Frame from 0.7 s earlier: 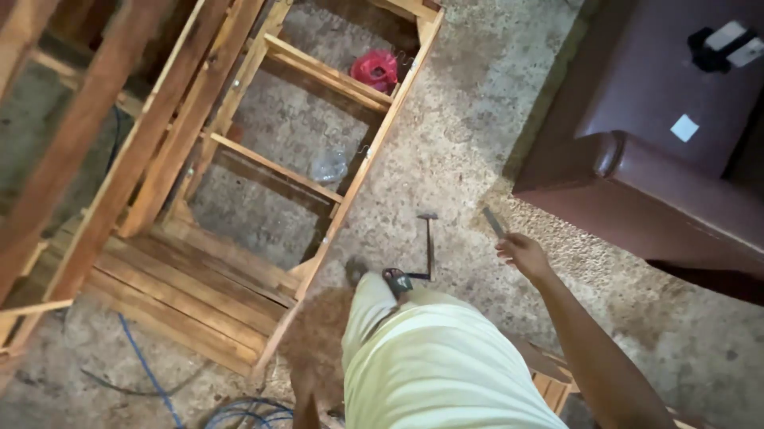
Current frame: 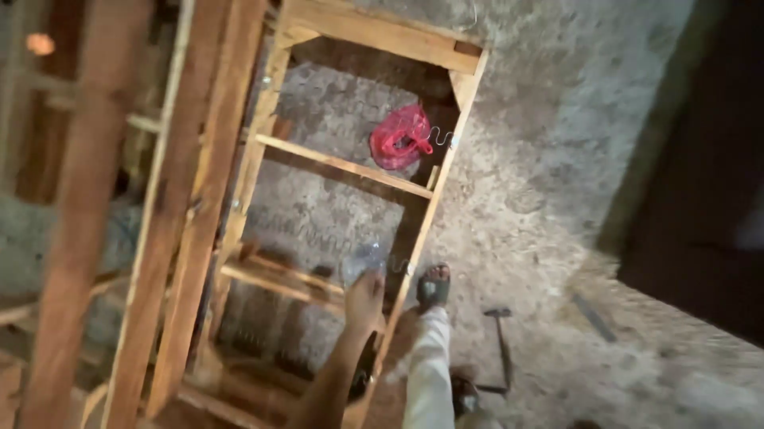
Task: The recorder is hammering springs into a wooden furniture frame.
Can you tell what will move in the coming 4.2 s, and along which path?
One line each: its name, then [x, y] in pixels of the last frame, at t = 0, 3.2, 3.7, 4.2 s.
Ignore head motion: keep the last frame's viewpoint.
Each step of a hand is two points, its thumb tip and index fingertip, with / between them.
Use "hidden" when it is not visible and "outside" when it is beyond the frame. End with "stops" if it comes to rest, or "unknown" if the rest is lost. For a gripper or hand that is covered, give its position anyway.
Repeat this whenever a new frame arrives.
left hand: [381, 273]/[380, 267] [347, 201]/[345, 195] [339, 241]/[336, 229] [313, 344]/[311, 336]
right hand: [555, 418]/[558, 413] [483, 239]/[506, 236] [479, 241]/[501, 235] [499, 253]/[510, 243]

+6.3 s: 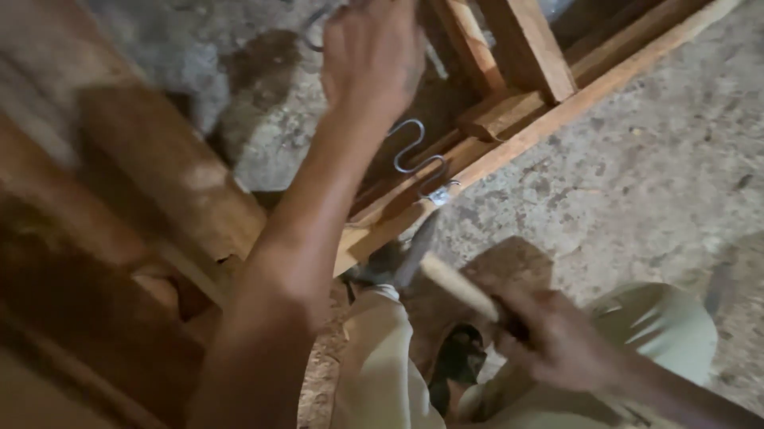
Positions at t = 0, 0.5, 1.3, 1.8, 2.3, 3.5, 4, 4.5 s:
hammer with wooden handle: [468, 294] [427, 278] [402, 284] [442, 261] [504, 277] [554, 254] [544, 233] [573, 236]
left hand: [410, 27]/[406, 3] [404, 16]/[405, 8] [404, 20]/[402, 4] [405, 13]/[399, 7] [412, 14]/outside [448, 182]/[452, 162] [450, 184]/[456, 163] [449, 177]/[438, 150]
right hand: [500, 336]/[481, 290] [479, 336]/[425, 295] [465, 324]/[449, 270] [466, 310]/[470, 256] [521, 331]/[524, 294] [559, 320]/[557, 273] [558, 302]/[565, 253] [569, 307]/[583, 245]

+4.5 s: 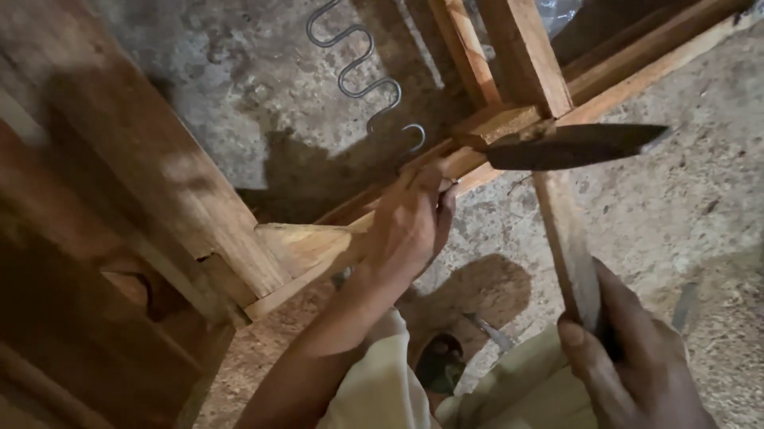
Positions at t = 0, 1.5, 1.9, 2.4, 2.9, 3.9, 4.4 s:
hammer with wooden handle: [573, 256] [531, 237] [524, 244] [627, 242] [523, 252] [516, 236] [589, 134]
left hand: [453, 191]/[445, 163] [429, 9]/[404, 38] [421, 12]/[401, 35] [416, 12]/[397, 31] [419, 17]/[396, 39] [420, 11]/[397, 12] [414, 25]/[401, 40]
right hand: [567, 327]/[582, 265] [559, 304]/[566, 256] [566, 311]/[569, 272] [558, 328]/[564, 280] [554, 322]/[561, 271] [557, 294]/[558, 246] [583, 239]/[583, 231]

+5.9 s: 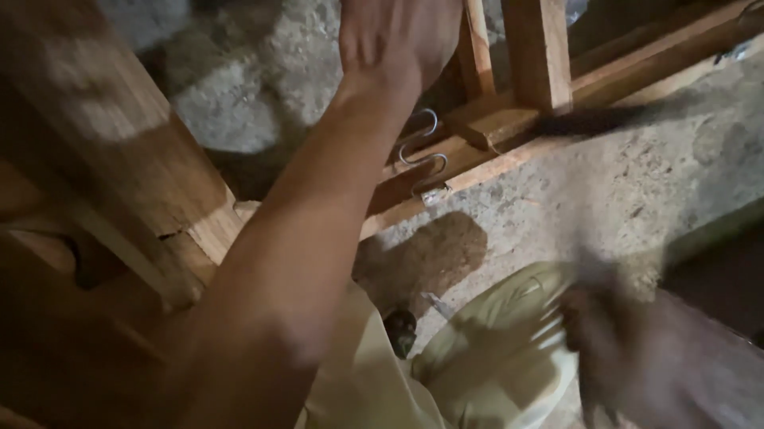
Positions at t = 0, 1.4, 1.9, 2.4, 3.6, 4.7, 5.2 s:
hammer with wooden handle: [591, 226] [459, 259] [440, 250] [390, 269] [367, 295] [612, 361] [465, 258]
right hand: [587, 298]/[584, 262] [429, 355]/[415, 291] [433, 324]/[454, 274] [394, 348]/[410, 294] [401, 367]/[401, 319] [552, 387]/[532, 351] [459, 298]/[462, 291]

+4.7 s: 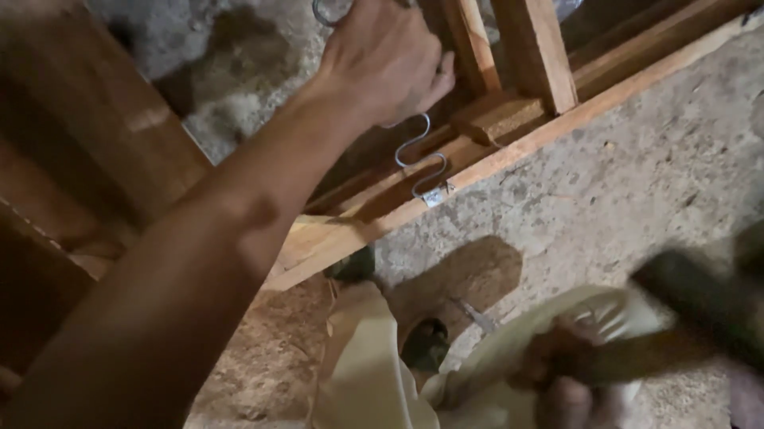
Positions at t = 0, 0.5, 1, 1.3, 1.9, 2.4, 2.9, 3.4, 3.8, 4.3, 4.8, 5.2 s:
hammer with wooden handle: [639, 355] [484, 256] [564, 332] [561, 330] [540, 310] [468, 234] [523, 304] [498, 234] [581, 174] [602, 147] [589, 156] [589, 154]
left hand: [441, 57]/[377, 90] [440, 45]/[381, 76] [436, 48]/[375, 78] [435, 50]/[380, 74] [433, 42]/[378, 65] [436, 41]/[378, 65] [438, 43]/[382, 68] [435, 41]/[378, 80] outside outside outside [496, 6]/[492, 1]
right hand: [571, 385]/[550, 347] [480, 297]/[484, 291] [476, 285]/[483, 281] [476, 278]/[479, 264] [482, 285]/[479, 286] [463, 267]/[477, 259] [471, 279]/[467, 277] [482, 263]/[487, 264] [553, 188]/[564, 192] [576, 170]/[593, 171] [560, 180]/[578, 181] [562, 180]/[579, 180]

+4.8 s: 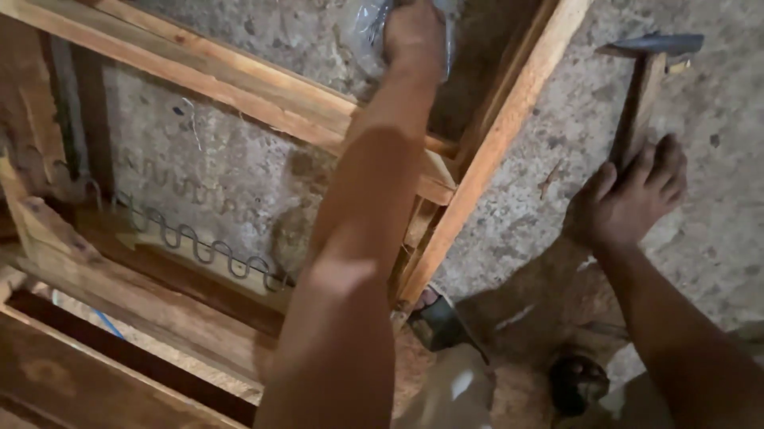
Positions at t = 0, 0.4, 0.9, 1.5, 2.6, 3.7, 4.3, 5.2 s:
hammer with wooden handle: [639, 117] [635, 115] [640, 116] [636, 127] [642, 106] [635, 246] [529, 335] [447, 363]
left hand: [429, 36]/[423, 19] [434, 39]/[431, 34] [392, 30]/[384, 17] [284, 238]/[277, 229] [261, 263]/[259, 249] [364, 350]/[346, 345] [373, 333]/[347, 332] [368, 341]/[336, 336]
right hand: [607, 172]/[646, 151] [609, 172]/[645, 151] [606, 174]/[642, 152] [609, 175]/[654, 147] [625, 157]/[656, 145] [651, 308]/[634, 258] outside/[585, 357] outside/[482, 377]

